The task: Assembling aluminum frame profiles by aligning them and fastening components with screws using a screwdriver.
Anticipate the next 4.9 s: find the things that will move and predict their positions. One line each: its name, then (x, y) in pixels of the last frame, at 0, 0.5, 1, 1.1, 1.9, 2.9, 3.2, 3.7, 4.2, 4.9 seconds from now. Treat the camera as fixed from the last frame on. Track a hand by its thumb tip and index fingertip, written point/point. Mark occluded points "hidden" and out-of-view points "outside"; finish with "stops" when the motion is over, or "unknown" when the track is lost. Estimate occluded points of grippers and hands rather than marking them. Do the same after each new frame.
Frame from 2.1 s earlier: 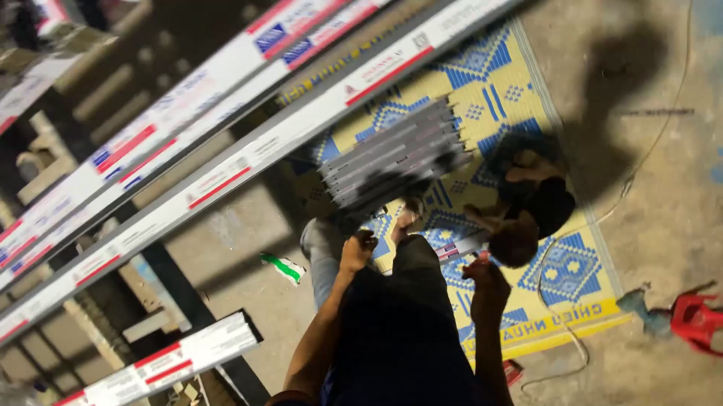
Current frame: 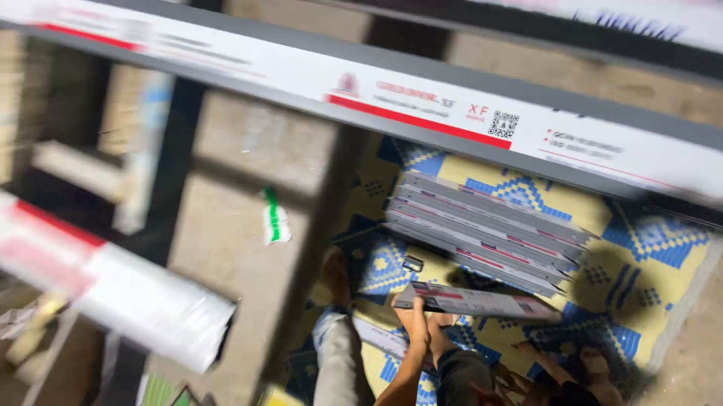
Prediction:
mitered gray aluminum profile with white label film: (479, 301) outside outside outside outside outside outside outside outside outside
left hand: (418, 299)/(403, 293) outside outside outside outside outside outside (146, 389)/(143, 385) outside outside

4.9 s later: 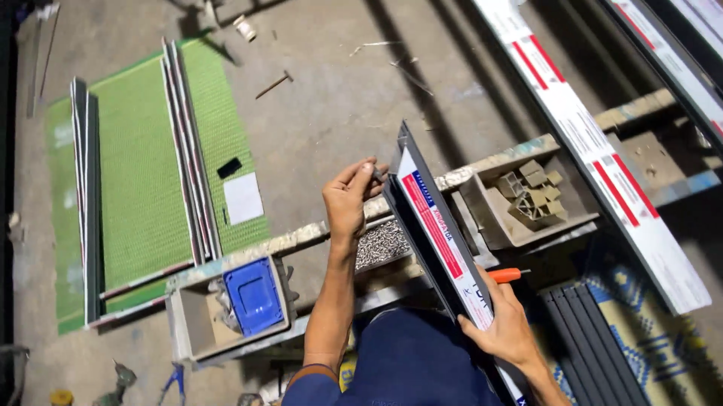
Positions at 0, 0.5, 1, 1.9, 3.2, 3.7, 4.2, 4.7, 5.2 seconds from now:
mitered gray aluminum profile with white label film: (461, 276) (456, 284) (451, 287) (455, 290) (539, 283) (548, 281) (552, 278) (565, 276) (589, 276)
orange-handled screwdriver: (505, 275) (499, 281) (494, 281) (494, 281) (570, 258) (578, 259) (582, 256) (605, 259) (626, 262)
small steel corner plate: (376, 175) (339, 182) (357, 207) (362, 234) (418, 219) (431, 218) (436, 222) (454, 218) hidden
left hand: (371, 166)/(375, 158) (338, 176)/(342, 169) (352, 202)/(355, 198) (360, 236)/(360, 227) (422, 221)/(416, 209) (434, 222)/(430, 206) (435, 229)/(426, 216) (453, 227)/(453, 218) (428, 249)/(429, 248)
right hand: (463, 322)/(479, 265) (458, 330)/(473, 271) (457, 329)/(467, 271) (462, 335)/(467, 278) (564, 320)/(540, 261) (571, 320)/(547, 262) (571, 317)/(549, 258) (586, 317)/(572, 260) (600, 312)/(593, 259)

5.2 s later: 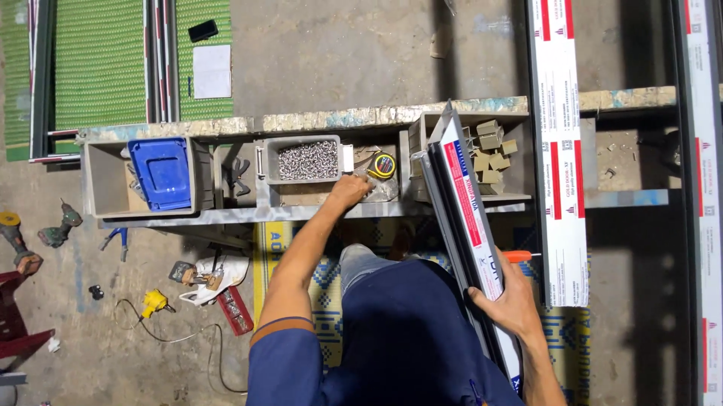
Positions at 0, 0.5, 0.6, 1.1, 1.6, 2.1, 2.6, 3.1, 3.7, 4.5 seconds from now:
mitered gray aluminum profile with white label film: (480, 257) (474, 262) (472, 262) (449, 261) (398, 251) (372, 266) (367, 282) (396, 266) (520, 293) (523, 282)
orange-handled screwdriver: (517, 256) (512, 259) (511, 259) (487, 254) (436, 257) (408, 266) (404, 274) (432, 268) (559, 310) (569, 293)
small steel corner plate: hidden (365, 176) (358, 181) (335, 171) (279, 130) (264, 140) (265, 149) hidden hidden hidden
left hand: (366, 186)/(369, 185) (362, 186)/(367, 178) (353, 184)/(358, 176) (332, 171)/(332, 166) (273, 131)/(275, 125) (260, 142)/(265, 136) (257, 147)/(270, 143) (270, 161)/(279, 159) (459, 165)/(464, 155) (448, 123)/(458, 133)
right hand: (472, 290)/(493, 244) (470, 295)/(487, 247) (470, 296)/(485, 249) (451, 297)/(463, 246) (401, 299)/(415, 248) (377, 307)/(385, 257) (377, 313)/(382, 265) (390, 301)/(413, 254) (497, 310)/(532, 287) (516, 319)/(545, 277)

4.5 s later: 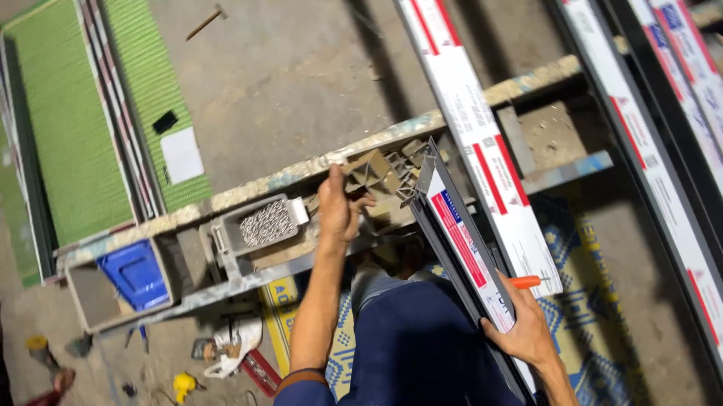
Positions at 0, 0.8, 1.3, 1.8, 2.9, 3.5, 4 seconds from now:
mitered gray aluminum profile with white label film: (480, 282) (459, 270) (462, 274) (462, 274) (518, 212) (473, 131) (381, 179)
orange-handled screwdriver: (524, 282) (498, 259) (496, 259) (499, 259) (555, 198) hidden hidden
L-shaped metal corner connector: (366, 173) (350, 175) (353, 178) (369, 178) (475, 59) (445, 67) (411, 76)
small steel corner plate: hidden hidden hidden hidden hidden (325, 253) (277, 265)
left hand: (338, 166)/(361, 167) (333, 175)/(338, 168) (338, 180)/(338, 175) (362, 189)/(364, 175) (318, 237)/(323, 237) (321, 250)/(320, 243) (272, 263)/(276, 265)
right hand: (482, 322)/(500, 271) (470, 308)/(471, 255) (473, 308)/(475, 257) (471, 308)/(474, 256) (504, 225)/(518, 200) (477, 91)/(494, 82) (384, 148)/(393, 151)

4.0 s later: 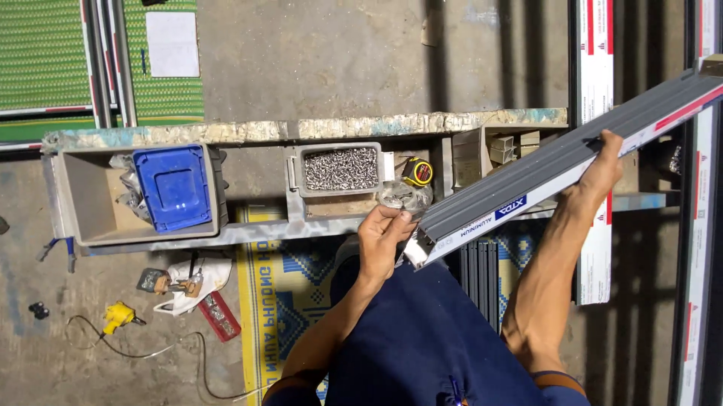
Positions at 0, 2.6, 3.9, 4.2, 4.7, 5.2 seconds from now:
mitered gray aluminum profile with white label film: (571, 160) hidden (596, 58) (597, 62) (592, 63) (590, 67)
small steel corner plate: (409, 219) hidden (449, 226) (445, 232) (443, 228) (448, 227)
left hand: (407, 215)/(403, 218) (390, 205)/(388, 200) (439, 232)/(439, 226) (439, 242)/(433, 230) (442, 236)/(428, 223) (450, 236)/(442, 233)
right hand: (607, 131)/(600, 135) (573, 1)/outside (627, 16)/(618, 25) (628, 21)/(618, 32) (622, 25)/(614, 31) (621, 30)/(610, 36)

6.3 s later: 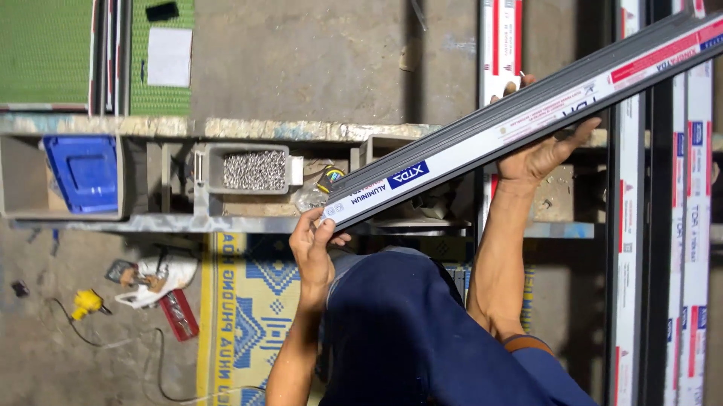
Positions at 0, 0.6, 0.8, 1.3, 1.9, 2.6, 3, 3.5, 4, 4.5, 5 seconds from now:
mitered gray aluminum profile with white label film: (537, 118) (630, 203) (639, 212) (597, 202) (577, 204) (589, 212) (598, 219) (596, 215) (599, 217) (574, 199) (566, 185)
orange-handled screwdriver: hidden hidden hidden hidden hidden (646, 174) (648, 168) (644, 167) (635, 173) (606, 160) hidden
L-shaped metal corner connector: hidden hidden (407, 173) (371, 206) (370, 218) (385, 236) (392, 259) (388, 259) (390, 255) (384, 241) (347, 208)
left hand: (330, 220)/(326, 210) (414, 158)/(415, 151) (409, 168)/(398, 152) (357, 190)/(355, 176) (361, 199)/(365, 185) (381, 225)/(381, 202) (384, 240)/(390, 226) (378, 237)/(386, 220) (382, 236)/(387, 222) (386, 242)/(401, 191) (326, 184)/(377, 163)
right hand: (595, 124)/(542, 82) outside outside (717, 215)/(673, 171) (691, 208)/(639, 171) (694, 228)/(643, 173) (697, 231)/(661, 171) (693, 228)/(660, 171) (691, 227)/(643, 176) (697, 203)/(659, 155) (687, 175)/(636, 149)

